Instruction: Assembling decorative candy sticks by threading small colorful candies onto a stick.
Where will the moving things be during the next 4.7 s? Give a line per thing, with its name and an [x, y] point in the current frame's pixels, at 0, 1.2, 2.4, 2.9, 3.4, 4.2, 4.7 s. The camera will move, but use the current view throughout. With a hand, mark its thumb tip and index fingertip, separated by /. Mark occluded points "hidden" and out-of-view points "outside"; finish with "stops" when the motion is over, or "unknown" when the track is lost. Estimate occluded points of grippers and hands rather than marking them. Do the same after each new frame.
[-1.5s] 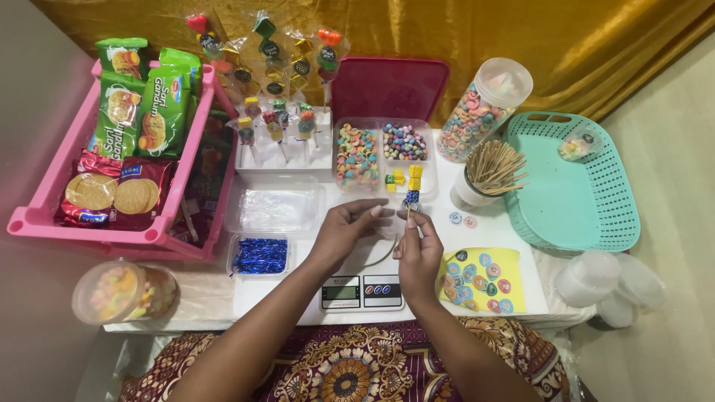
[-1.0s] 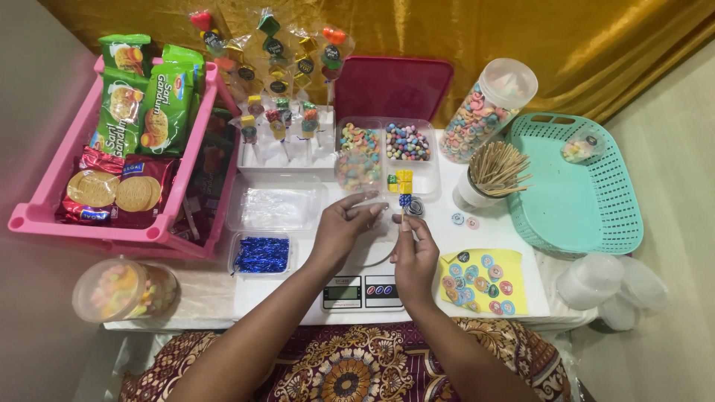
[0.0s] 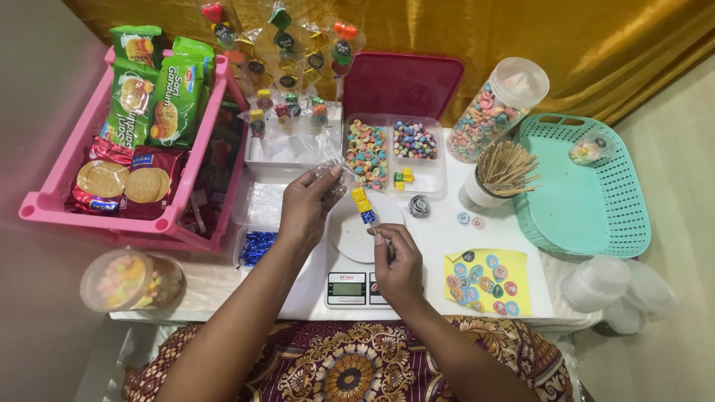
yellow and blue candy stick: [368, 216] [371, 212] [380, 205] [380, 204] [382, 193] [377, 187] [379, 182]
small clear plastic bag: [321, 153] [359, 162] [373, 177] [376, 183] stops
left hand: [340, 168]/[336, 168] [373, 200]/[364, 182] [382, 221]/[371, 173] [382, 219]/[375, 192] [381, 220]/[380, 199] [380, 205]/[380, 197] [382, 205]/[384, 203]
right hand: [383, 235]/[369, 233] [381, 233]/[368, 232] [390, 230]/[376, 229] [390, 228]/[380, 226] [393, 229]/[382, 242] [389, 231]/[376, 242] [388, 235]/[373, 249]

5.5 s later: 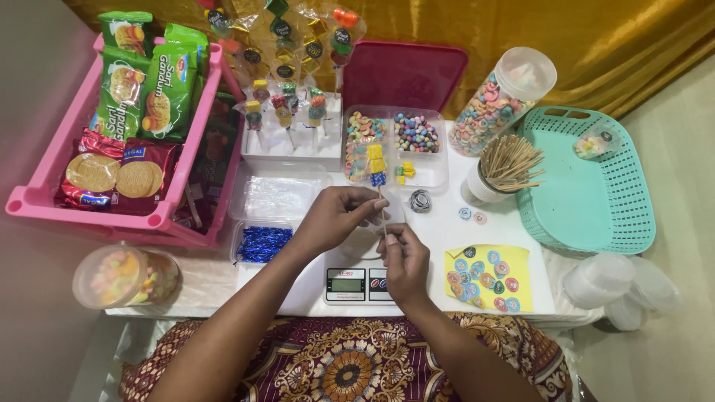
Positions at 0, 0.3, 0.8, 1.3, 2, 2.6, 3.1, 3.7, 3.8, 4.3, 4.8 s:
yellow and blue candy stick: [378, 180] [382, 188] [376, 199] [377, 211] [376, 228] [381, 200] [386, 206] [395, 209] [397, 212] [387, 204] [380, 194]
small clear plastic bag: [378, 180] [382, 186] [375, 192] [376, 203] [375, 220] [380, 194] [385, 199] [394, 203] [396, 205] [386, 197] [379, 188]
left hand: [380, 206]/[382, 202] [380, 209]/[382, 202] [380, 211]/[388, 183] [371, 232]/[394, 188] [370, 245]/[387, 206] [379, 216]/[375, 179] [382, 220]/[378, 185] [394, 225]/[392, 194] [396, 227]/[393, 196] [382, 217]/[379, 184] [378, 206]/[369, 178]
right hand: [392, 236]/[378, 236] [392, 224]/[387, 213] [380, 232]/[374, 238] [385, 246]/[379, 258] [383, 252]/[396, 247] [393, 235]/[400, 225] [381, 236]/[391, 218] [386, 234]/[397, 234] [388, 236]/[398, 233] [390, 230]/[385, 227] [398, 224]/[388, 217]

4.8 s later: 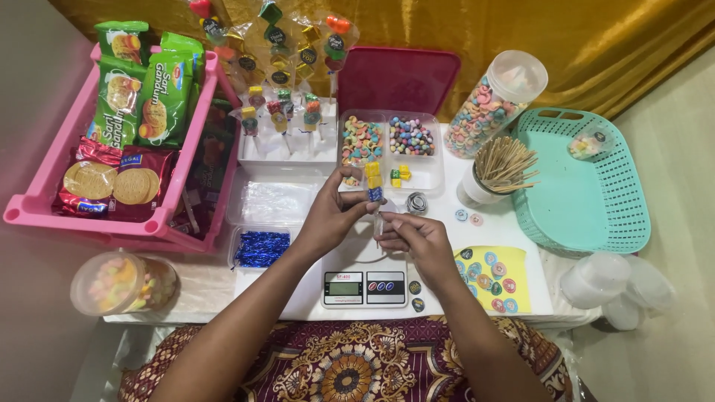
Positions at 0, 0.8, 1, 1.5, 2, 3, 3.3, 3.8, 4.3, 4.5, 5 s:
yellow and blue candy stick: [375, 194] [379, 200] [379, 202] [380, 205] [381, 205] [378, 207] [375, 208] [373, 206] [374, 206] [372, 206] [367, 209]
small clear plastic bag: [374, 189] [379, 194] [379, 197] [380, 199] [381, 199] [377, 200] [374, 201] [373, 199] [373, 198] [372, 199] [367, 202]
blue metallic twist tie: hidden hidden hidden hidden hidden hidden hidden [282, 229] [371, 218] stops
left hand: [374, 206]/[364, 179] [378, 215]/[371, 191] [377, 217]/[369, 194] [365, 222]/[364, 195] [265, 247]/[269, 241] [263, 250]/[271, 246] [265, 241]/[274, 240] [278, 235]/[294, 223] [369, 227]/[370, 204] [369, 221]/[363, 207] [367, 227]/[361, 213]
right hand: [394, 224]/[384, 217] [379, 232]/[393, 205] [378, 234]/[384, 197] [379, 236]/[384, 200] [378, 236]/[382, 200] [376, 238]/[380, 204] [375, 239]/[377, 203] [372, 236]/[376, 202] [374, 238]/[375, 203] [371, 239]/[374, 202] [368, 243]/[369, 208]

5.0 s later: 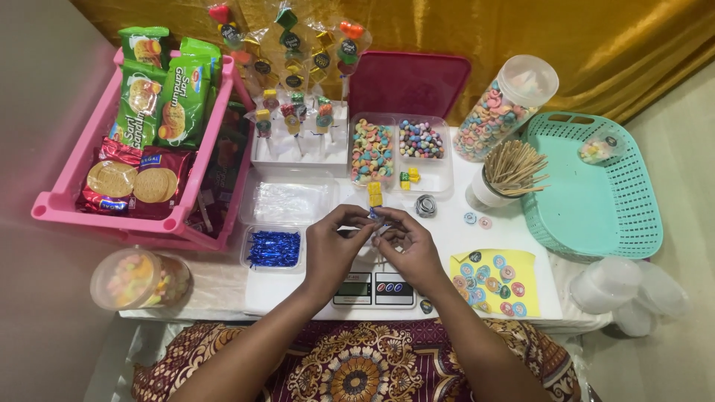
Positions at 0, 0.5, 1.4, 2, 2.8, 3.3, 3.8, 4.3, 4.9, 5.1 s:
blue metallic twist tie: [375, 221] [373, 224] [373, 222] [378, 232] stops
left hand: [375, 229]/[369, 215] [374, 231]/[359, 206] [368, 223]/[342, 197] [377, 231]/[342, 182] [372, 227]/[360, 226] [373, 235]/[373, 226] [377, 237]/[369, 214] [375, 238]/[369, 220] stops
right hand: [376, 245]/[377, 211] [372, 245]/[374, 214] [374, 241]/[381, 224] [379, 244]/[381, 221] [377, 243]/[379, 223] [376, 242]/[378, 227] [377, 242]/[376, 228] [374, 246]/[373, 227] [383, 234]/[382, 229] [386, 235]/[383, 232]

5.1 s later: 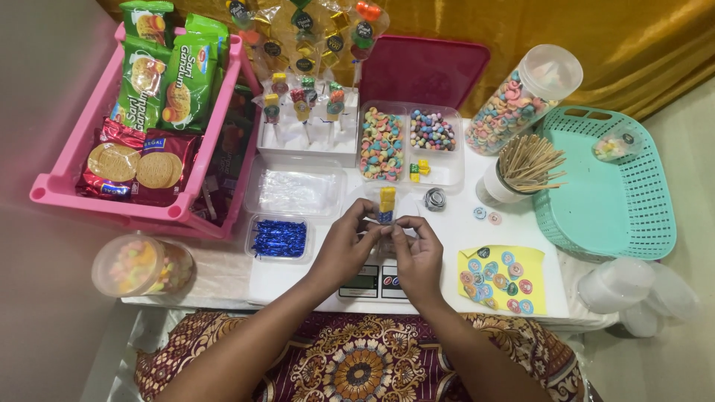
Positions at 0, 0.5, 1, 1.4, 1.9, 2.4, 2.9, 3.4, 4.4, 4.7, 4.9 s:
yellow and blue candy stick: [385, 217] [394, 217] [385, 221] [396, 213] [388, 211] [393, 212] [391, 211] [398, 212] stops
small clear plastic bag: [387, 209] [397, 211] [387, 213] [399, 207] [388, 203] [396, 206] [393, 204] [401, 205] [411, 210] [407, 210] [403, 209]
blue metallic twist tie: [385, 229] [388, 230] [381, 233] [392, 224] stops
left hand: [383, 230]/[381, 215] [378, 221]/[384, 221] [361, 220]/[371, 226] [377, 220]/[382, 213] [389, 227]/[383, 212] [389, 228]/[380, 212] [388, 228]/[378, 215] [395, 234]/[391, 226] [392, 232]/[397, 224] [388, 225]/[396, 221] [388, 224]/[397, 224]
right hand: [395, 229]/[391, 225] [399, 231]/[398, 227] [396, 230]/[390, 233] [411, 224]/[406, 225] [405, 228]/[402, 228] [405, 228]/[402, 230] [405, 223]/[401, 217] [400, 222]/[392, 226] stops

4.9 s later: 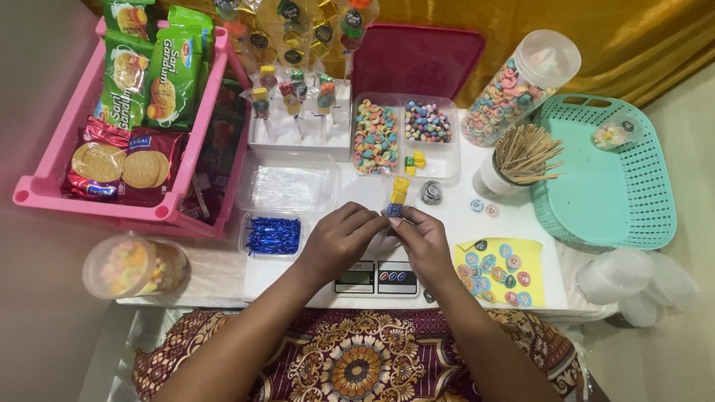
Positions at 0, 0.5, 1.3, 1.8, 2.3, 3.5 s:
yellow and blue candy stick: [394, 209] [392, 210] [398, 206] [400, 207] [394, 207] [373, 209]
small clear plastic bag: [397, 202] [396, 203] [400, 199] [402, 200] [397, 201] [371, 202]
left hand: [381, 218]/[390, 219] [379, 218]/[381, 219] [378, 218]/[384, 213] [374, 219]/[378, 204] [375, 216]/[383, 216] [373, 212]/[374, 203]
right hand: [395, 220]/[386, 218] [391, 221]/[388, 215] [394, 216]/[395, 215] [398, 219]/[395, 215] [397, 221]/[394, 217] [379, 225]/[379, 227]

